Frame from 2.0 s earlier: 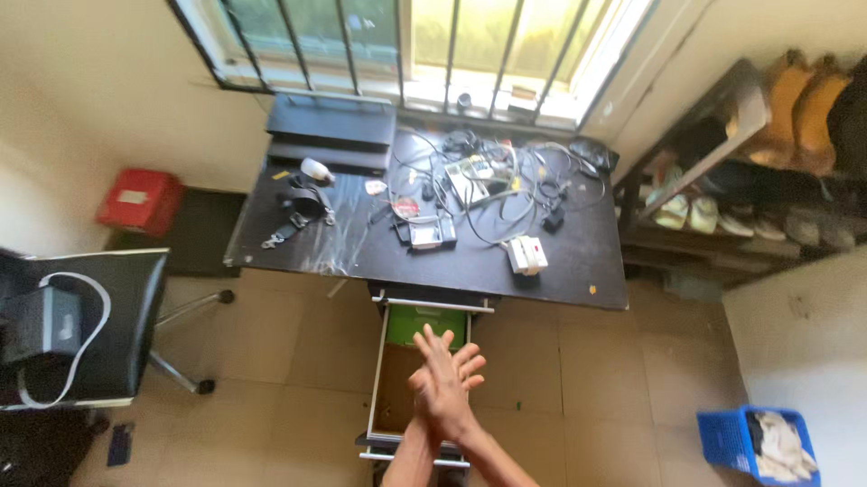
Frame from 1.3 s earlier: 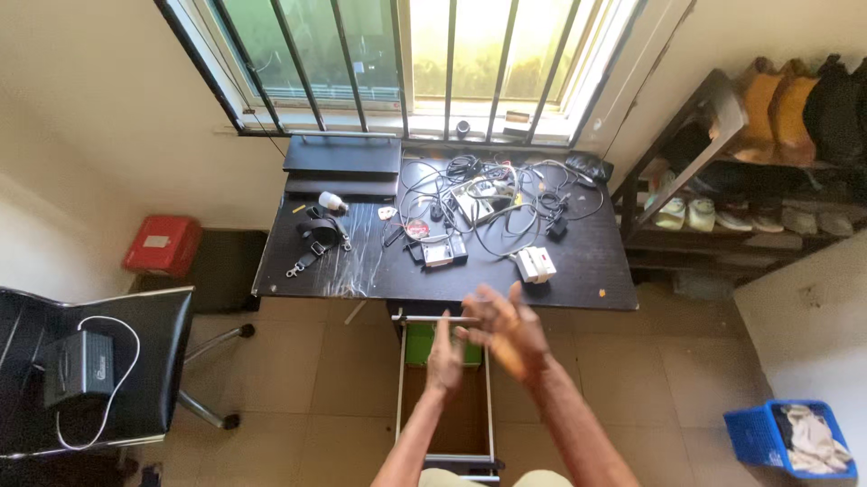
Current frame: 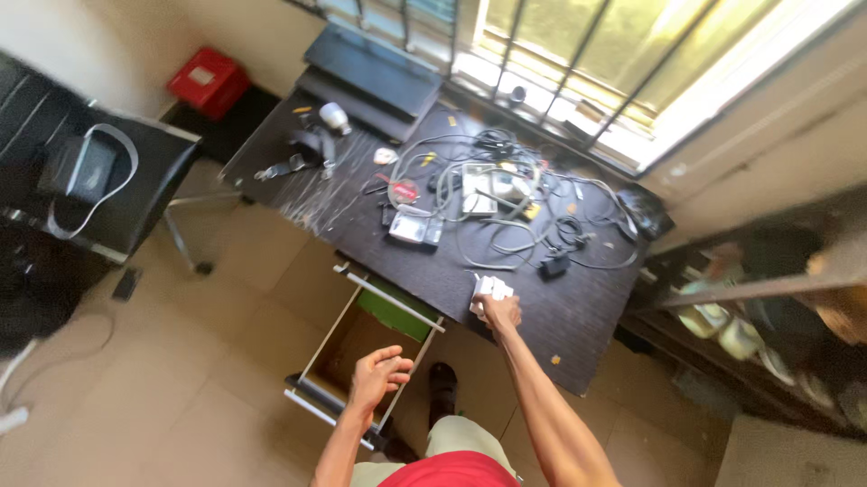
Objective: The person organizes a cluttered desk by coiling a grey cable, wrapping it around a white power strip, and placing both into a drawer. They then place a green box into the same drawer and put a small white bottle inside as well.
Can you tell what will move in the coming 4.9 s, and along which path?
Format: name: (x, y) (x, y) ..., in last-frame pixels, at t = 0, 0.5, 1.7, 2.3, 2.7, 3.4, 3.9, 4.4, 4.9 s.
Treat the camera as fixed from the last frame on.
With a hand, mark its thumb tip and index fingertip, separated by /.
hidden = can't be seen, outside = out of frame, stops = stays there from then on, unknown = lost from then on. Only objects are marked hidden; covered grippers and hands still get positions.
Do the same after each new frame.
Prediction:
white power strip wrapped with cord: (492, 294) (352, 364) (337, 337) (335, 339) (321, 343) stops
white rectangular plastic socket box: (478, 189) (478, 189) (478, 189) (478, 189) (478, 189) (478, 189) (478, 189) (478, 189) (472, 165)
left hand: (396, 358)/(398, 349) (331, 368)/(324, 367) (339, 403)/(304, 400) (336, 406)/(303, 403) (336, 405)/(311, 397) (355, 350)/(352, 340) (365, 293)/(363, 282) (411, 236)/(403, 229) (425, 222)/(415, 220)
right hand: (476, 298)/(504, 302) (348, 391)/(355, 343) (330, 338)/(332, 341) (326, 338)/(325, 341) (325, 341)/(323, 345) (353, 329)/(348, 325) (390, 263)/(386, 256) (436, 168)/(443, 149) (458, 192)/(463, 187)

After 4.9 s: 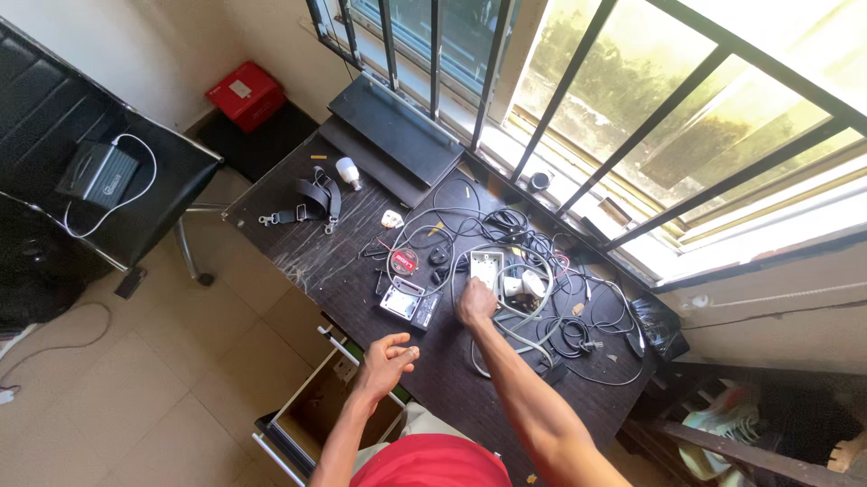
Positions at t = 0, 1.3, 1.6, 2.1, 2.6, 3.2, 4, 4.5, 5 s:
white rectangular plastic socket box: (485, 272) (286, 389) (254, 424) (298, 450) (326, 426) (361, 390) (361, 390) (361, 390) hidden
left hand: (415, 351)/(407, 336) (249, 440)/(255, 428) outside outside (261, 461)/(222, 472) (274, 456)/(237, 457) (261, 486)/(250, 478) (262, 456)/(260, 441) (271, 386)/(272, 370)
right hand: (465, 292)/(472, 287) (286, 419)/(281, 424) (205, 473)/(209, 476) outside (278, 440)/(279, 446) (294, 433)/(300, 432) (258, 450)/(259, 446) (247, 422)/(254, 410) (284, 330)/(288, 321)

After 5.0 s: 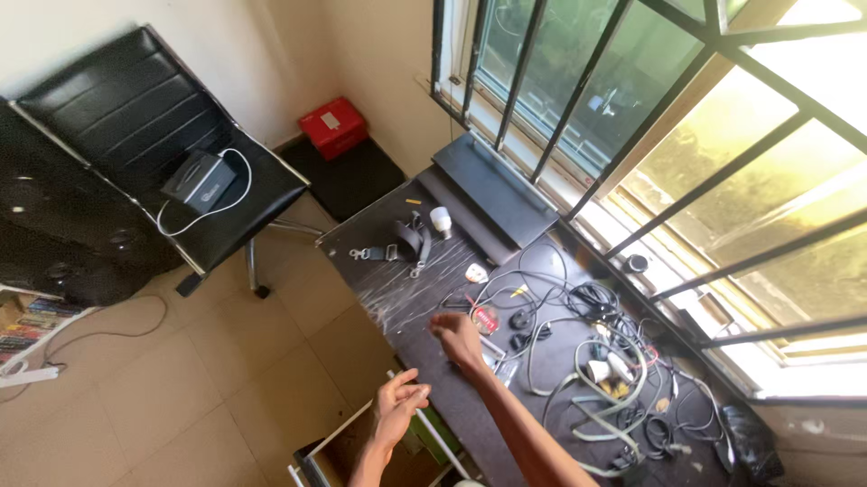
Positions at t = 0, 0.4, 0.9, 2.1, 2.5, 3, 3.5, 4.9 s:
white light bulb: (442, 221) (451, 224) (463, 245) (419, 314) (398, 412) (398, 471) outside (364, 443)
left hand: (422, 388)/(415, 371) (468, 358)/(452, 350) (458, 362)/(441, 359) (421, 408)/(409, 396) (405, 425)/(396, 407) outside/(382, 475) outside outside
right hand: (434, 328)/(433, 320) (453, 251)/(455, 222) (459, 257)/(459, 235) (414, 326)/(418, 302) (397, 408)/(391, 426) outside outside (351, 458)/(358, 454)

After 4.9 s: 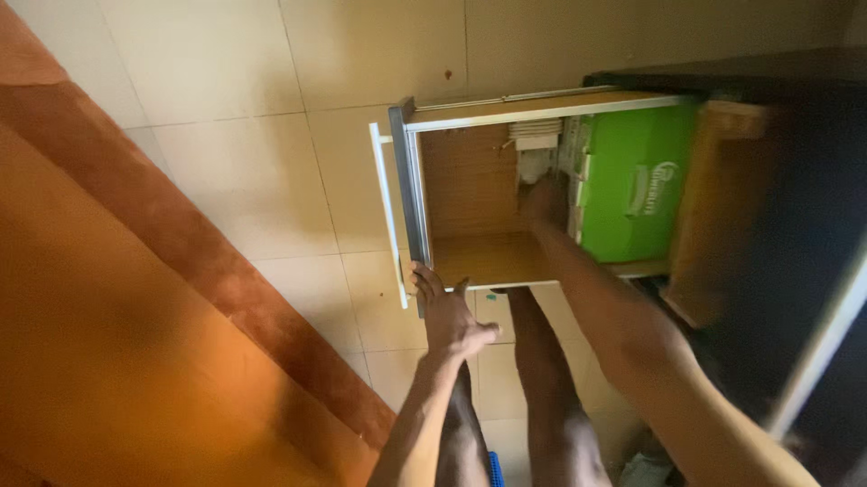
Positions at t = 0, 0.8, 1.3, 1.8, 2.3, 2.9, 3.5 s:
left hand: (495, 329)/(463, 280) outside unknown

